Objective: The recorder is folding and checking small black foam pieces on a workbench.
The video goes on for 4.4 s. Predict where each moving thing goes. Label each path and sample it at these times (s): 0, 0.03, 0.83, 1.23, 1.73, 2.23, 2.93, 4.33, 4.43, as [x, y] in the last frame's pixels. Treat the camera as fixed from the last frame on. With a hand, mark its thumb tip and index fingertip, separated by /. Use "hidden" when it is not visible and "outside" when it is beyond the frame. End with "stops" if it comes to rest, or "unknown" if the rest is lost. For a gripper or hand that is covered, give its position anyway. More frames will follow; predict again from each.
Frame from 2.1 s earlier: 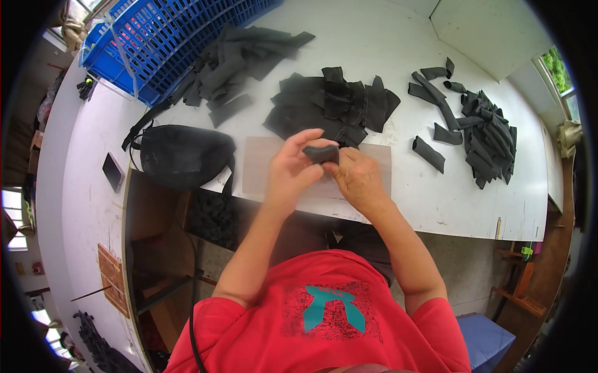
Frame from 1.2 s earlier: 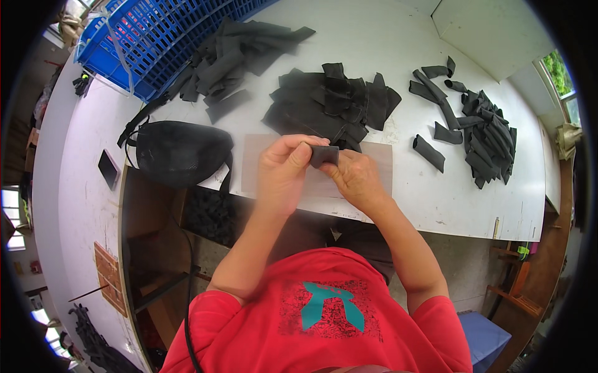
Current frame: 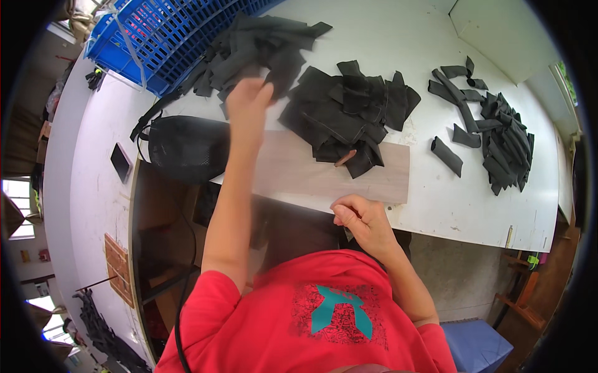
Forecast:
black foam sleeve: [284, 71] [285, 85] [338, 204] [346, 203] [340, 218] [323, 178] [334, 191] [340, 163] [351, 156]
left hand: [269, 89]/[266, 86] [265, 97]/[265, 94] [303, 205]/[303, 201] [331, 213]/[326, 210] [339, 214]/[336, 215] [336, 194]/[329, 189] [327, 192]/[327, 181] [325, 158]/[330, 147] [331, 145]/[340, 136]
right hand: [337, 208]/[335, 208] [335, 208]/[332, 208] [333, 206]/[333, 207] [337, 201]/[348, 205] [341, 229]/[349, 210] [352, 194]/[352, 190] [346, 196]/[345, 204] [342, 145]/[343, 159] [345, 138]/[347, 151]

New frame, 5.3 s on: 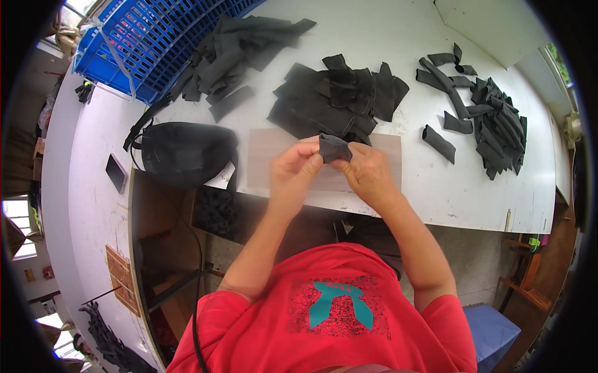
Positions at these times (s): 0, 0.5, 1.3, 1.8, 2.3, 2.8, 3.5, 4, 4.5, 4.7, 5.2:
black foam sleeve: [335, 148] [350, 155] [326, 151] [329, 154] [439, 108] stops
black foam sleeve: hidden hidden hidden hidden [306, 78] [309, 78] [314, 192] [348, 191] [335, 205] [329, 196] [333, 182]
left hand: [325, 154]/[326, 143] [355, 160]/[353, 154] [312, 151]/[322, 141] [334, 152]/[335, 144] [296, 86]/[289, 83] [301, 81]/[292, 81] [279, 201]/[274, 202] [333, 202]/[325, 202] [328, 204]/[326, 204] [321, 196]/[318, 197] [329, 205]/[325, 190]
right hand: [332, 164]/[341, 156] [335, 165]/[341, 161] [327, 163]/[343, 164] [327, 165]/[340, 162] [451, 119]/[425, 124] [343, 184]/[329, 198] [319, 186]/[314, 188] [336, 190]/[349, 193] [330, 219]/[337, 201] [337, 204]/[337, 196] [336, 198]/[333, 196]

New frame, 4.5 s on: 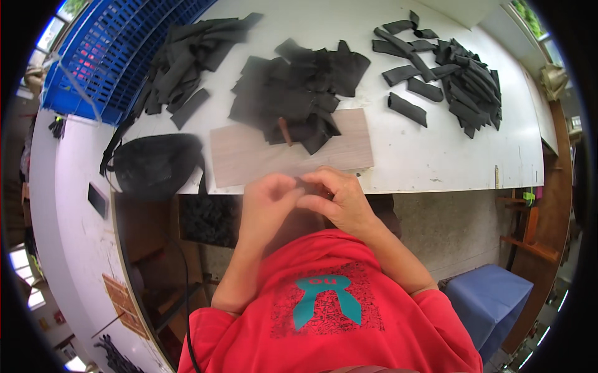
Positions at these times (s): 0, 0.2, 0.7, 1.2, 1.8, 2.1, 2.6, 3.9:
black foam sleeve: [305, 187] [297, 179] [299, 164] [298, 182] [290, 166] [278, 128] [272, 117] [291, 136]
left hand: [297, 188]/[295, 188] [289, 181]/[287, 183] [298, 188]/[290, 173] [288, 188]/[285, 169] [282, 167]/[273, 151] [250, 118]/[271, 86] [253, 118]/[261, 102] [293, 137]/[282, 114]
right hand: [301, 202]/[306, 182] [306, 186]/[304, 177] [304, 180]/[302, 179] [305, 167]/[303, 178] [301, 149]/[309, 152] [289, 93]/[298, 112] [283, 102]/[294, 122] [299, 152]/[311, 145]

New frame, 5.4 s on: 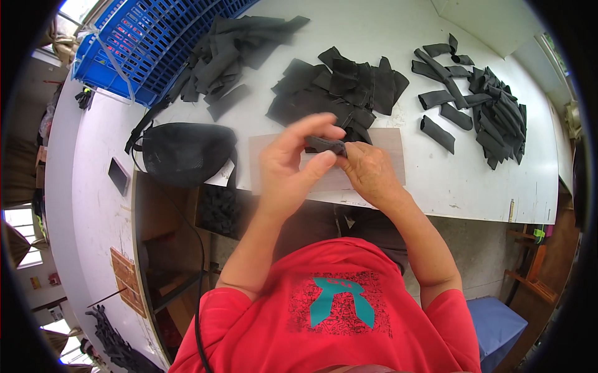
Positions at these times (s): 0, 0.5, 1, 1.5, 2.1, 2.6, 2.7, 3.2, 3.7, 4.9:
black foam sleeve: [325, 145] [338, 151] [449, 40] [430, 72] stops
black foam sleeve: [383, 87] [383, 87] [383, 87] [394, 88] [370, 167] [392, 171] [390, 168] [375, 180] [388, 179] [358, 167]
left hand: [333, 147]/[334, 133] [337, 151]/[332, 144] [301, 138]/[308, 136] [358, 194]/[359, 188] [354, 162]/[372, 160] [413, 368]/[424, 368] outside outside [395, 226]/[395, 213] [347, 180]/[342, 169]
right hand: [334, 161]/[348, 159] [332, 164]/[345, 161] [443, 44]/[421, 63] [409, 102]/[413, 105] [385, 183]/[379, 179] [402, 177]/[404, 186] [400, 174]/[399, 178] [390, 178]/[387, 182] [380, 185]/[396, 190] [369, 178]/[372, 174]

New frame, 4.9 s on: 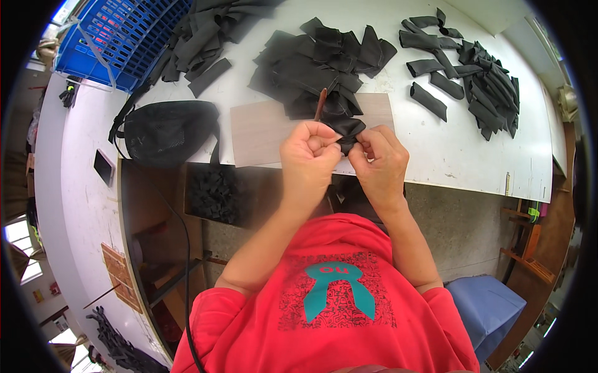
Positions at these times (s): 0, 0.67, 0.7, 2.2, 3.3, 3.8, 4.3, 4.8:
black foam sleeve: [347, 134] [340, 150] [342, 158] [325, 111] [310, 115] [336, 117] [311, 117] [425, 50]
black foam sleeve: hidden hidden hidden hidden hidden hidden [269, 37] [284, 47]
left hand: [336, 146]/[330, 134] [331, 166]/[327, 137] [332, 171]/[330, 139] [302, 110]/[321, 89] [308, 121]/[308, 107] [343, 121]/[343, 109] [293, 111]/[306, 103] [272, 55]/[263, 55]
right hand: [360, 145]/[362, 140] [351, 145]/[349, 155] [351, 146]/[348, 157] [329, 102]/[334, 118] [315, 136]/[331, 133] [320, 133]/[321, 120] [309, 137]/[327, 135] [440, 66]/[413, 71]

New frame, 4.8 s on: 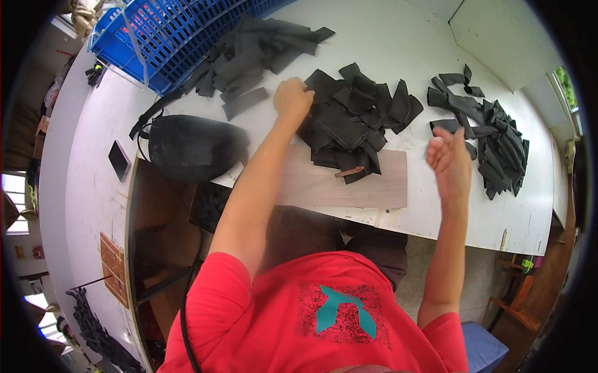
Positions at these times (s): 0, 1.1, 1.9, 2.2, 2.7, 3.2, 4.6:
black foam sleeve: [320, 86] [343, 209] [331, 207] [335, 196] [342, 219] [344, 206] [369, 165]
left hand: [306, 91]/[298, 89] [321, 203]/[319, 196] [338, 211]/[338, 209] [334, 218]/[331, 203] [334, 221]/[341, 197] [335, 193]/[337, 181] [374, 178]/[370, 169]
right hand: [462, 131]/[436, 132] [341, 208]/[348, 205] [338, 219]/[344, 204] [346, 205]/[349, 201] [354, 207]/[349, 212] [363, 190]/[367, 194] [353, 180]/[357, 175]

